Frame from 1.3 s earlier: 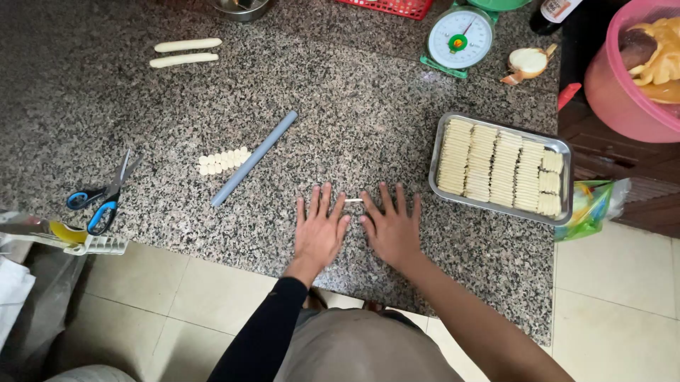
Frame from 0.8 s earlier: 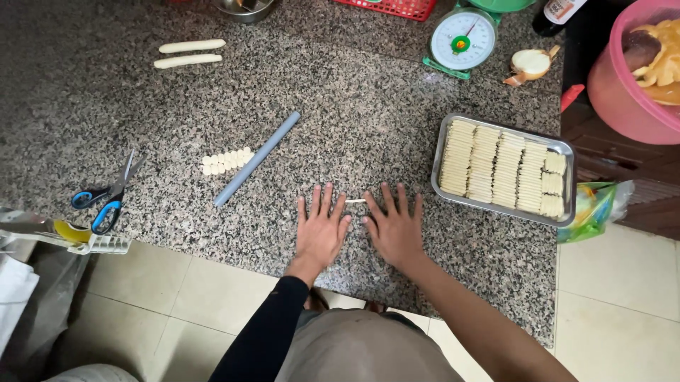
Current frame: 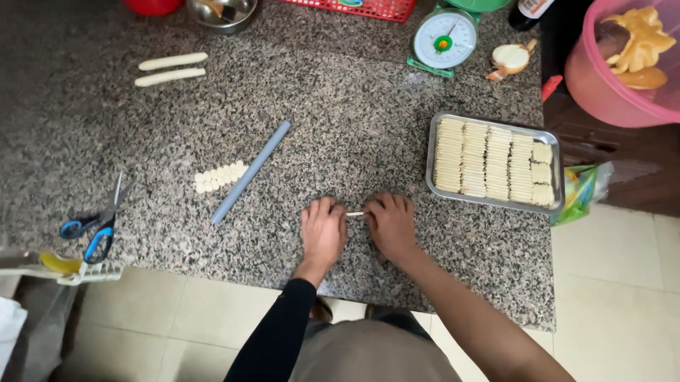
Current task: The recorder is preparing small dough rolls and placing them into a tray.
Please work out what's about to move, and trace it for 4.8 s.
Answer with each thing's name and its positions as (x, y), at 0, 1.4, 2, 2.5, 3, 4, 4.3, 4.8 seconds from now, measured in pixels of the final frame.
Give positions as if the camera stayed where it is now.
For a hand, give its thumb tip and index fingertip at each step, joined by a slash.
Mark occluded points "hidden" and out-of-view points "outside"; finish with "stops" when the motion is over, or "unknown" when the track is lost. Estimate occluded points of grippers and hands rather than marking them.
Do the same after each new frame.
small dough roll: (355, 214) (515, 131) (505, 127) (508, 128) hidden hidden hidden hidden
left hand: (343, 216)/(343, 209) (502, 133)/(503, 128) (489, 133)/(489, 128) (490, 136)/(492, 125) (505, 151)/(504, 136) (205, 201)/(198, 184) (182, 199)/(178, 182) (172, 194)/(169, 172)
right hand: (368, 217)/(367, 210) (529, 137)/(532, 135) (520, 135)/(522, 132) (523, 135)/(525, 131) (539, 154)/(544, 137) (255, 165)/(251, 160) (214, 191)/(210, 178) (199, 191)/(184, 175)

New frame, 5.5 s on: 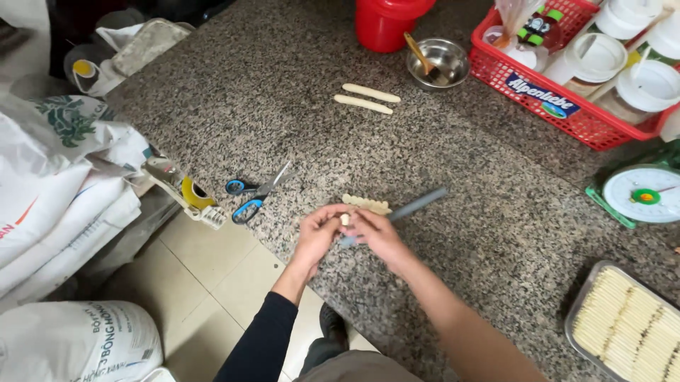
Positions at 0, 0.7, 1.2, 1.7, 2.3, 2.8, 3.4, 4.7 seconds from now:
small dough roll: (345, 220) (472, 287) (482, 300) (477, 299) (478, 300) (475, 300) (475, 303) hidden
gray-blue rolling pin: (394, 216) (394, 216) (394, 216) (394, 216) (394, 216) (394, 216) (394, 216) (476, 297)
left hand: (339, 221)/(349, 210) (477, 298)/(478, 293) (483, 321)/(490, 300) (488, 329)/(487, 300) (486, 331)/(488, 303) (496, 334)/(496, 303) (482, 323)/(477, 294) (473, 294)/(467, 262)
right hand: (355, 218)/(347, 215) (492, 301)/(493, 289) (502, 323)/(501, 302) (494, 329)/(499, 301) (499, 332)/(504, 303) (494, 331)/(495, 307) (496, 336)/(496, 305) (508, 298)/(516, 276)

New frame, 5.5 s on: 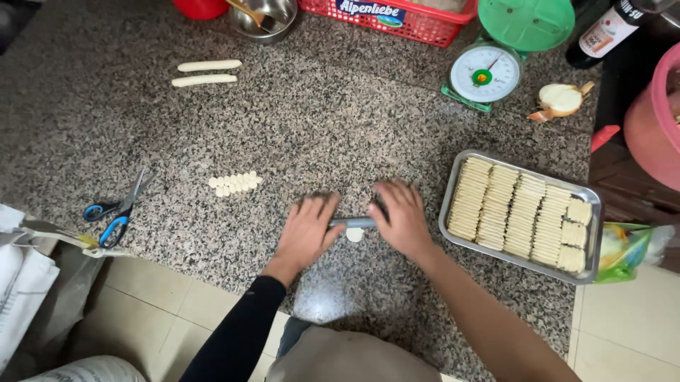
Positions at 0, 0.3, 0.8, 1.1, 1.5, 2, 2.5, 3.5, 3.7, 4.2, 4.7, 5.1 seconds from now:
gray-blue rolling pin: (355, 223) (355, 228) (351, 226) (354, 237) (357, 254) (290, 218) stops
left hand: (340, 218)/(332, 189) (332, 237)/(333, 213) (334, 214)/(328, 188) (337, 235)/(335, 209) (335, 258)/(335, 237) (329, 254)/(332, 229) (350, 243)/(348, 219) (347, 253)/(345, 231) (347, 259)/(343, 234) (349, 260)/(345, 235) (350, 264)/(344, 238) (349, 266)/(343, 242)
right hand: (371, 205)/(376, 185) (366, 231)/(371, 219) (369, 208)/(374, 188) (374, 225)/(375, 203) (378, 246)/(382, 217) (360, 265)/(354, 238) (368, 253)/(366, 232) (358, 248)/(355, 226) (356, 258)/(355, 235) (355, 260)/(355, 234) stops

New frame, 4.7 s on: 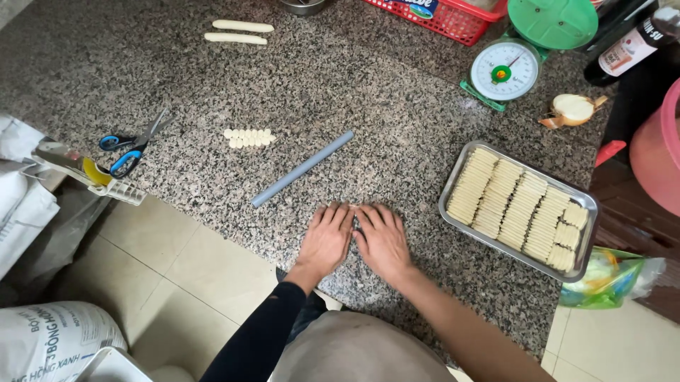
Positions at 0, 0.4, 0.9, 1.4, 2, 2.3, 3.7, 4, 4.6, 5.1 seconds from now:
small dough roll: (354, 212) (354, 219) (355, 213) (354, 216) (357, 220) (357, 216) (370, 214) (370, 211) stops
left hand: (352, 233)/(350, 208) (351, 234)/(349, 212) (352, 238)/(349, 215) (351, 242)/(348, 219) (346, 229)/(349, 214) (349, 222)/(349, 211) (362, 238)/(361, 211) (371, 227)/(364, 201) (368, 225)/(363, 199) (365, 227)/(361, 202)
right hand: (355, 233)/(359, 208) (356, 232)/(359, 209) (358, 237)/(362, 217) (357, 241)/(359, 220) (361, 226)/(363, 213) (362, 217)/(365, 211) (379, 238)/(381, 211) (369, 227)/(370, 201) (372, 223)/(377, 197) (383, 213)/(385, 210)

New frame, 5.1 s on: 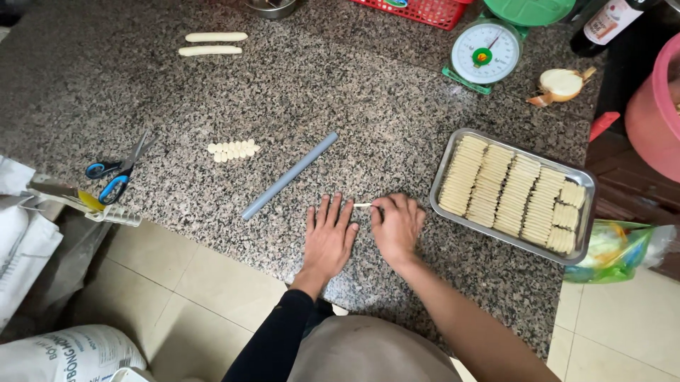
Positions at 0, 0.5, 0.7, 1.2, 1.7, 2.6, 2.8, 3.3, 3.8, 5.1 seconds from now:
right hand: (373, 209)/(375, 206) (368, 207)/(370, 204) (380, 217)/(383, 200) (368, 217)/(370, 192) (373, 226)/(373, 198) (370, 218)/(372, 192) (372, 235)/(371, 207) (368, 231)/(370, 202) (369, 232)/(372, 202) (374, 220)/(376, 205)

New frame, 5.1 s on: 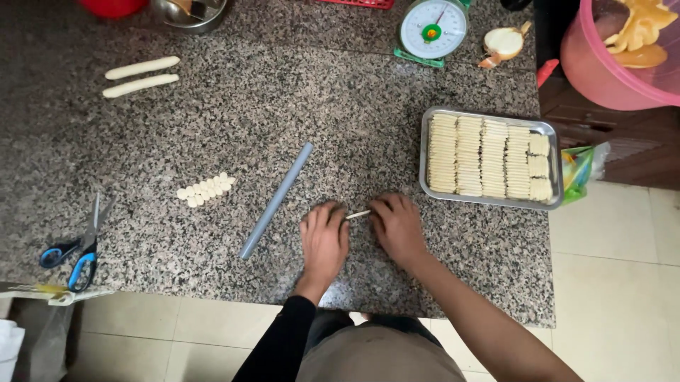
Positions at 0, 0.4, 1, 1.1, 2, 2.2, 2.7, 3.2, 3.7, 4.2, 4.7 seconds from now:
small dough roll: (358, 214) (364, 215) (496, 180) (513, 167) (504, 128) (505, 128) (505, 129) hidden hidden hidden hidden
left hand: (346, 223)/(342, 207) (353, 220)/(352, 215) (483, 181)/(482, 174) (498, 171)/(498, 166) (490, 136)/(488, 128) (494, 132)/(490, 127) (491, 133)/(491, 126) (485, 143)/(492, 126) (496, 161)/(496, 140) (315, 227)/(297, 203) (136, 229)/(130, 209)
right hand: (373, 218)/(371, 204) (376, 214)/(376, 210) (509, 181)/(512, 176) (525, 170)/(529, 168) (518, 137)/(520, 134) (517, 137)/(519, 134) (518, 137)/(520, 134) (529, 139)/(522, 131) (513, 152)/(506, 139) (347, 175)/(328, 174) (187, 216)/(192, 203)

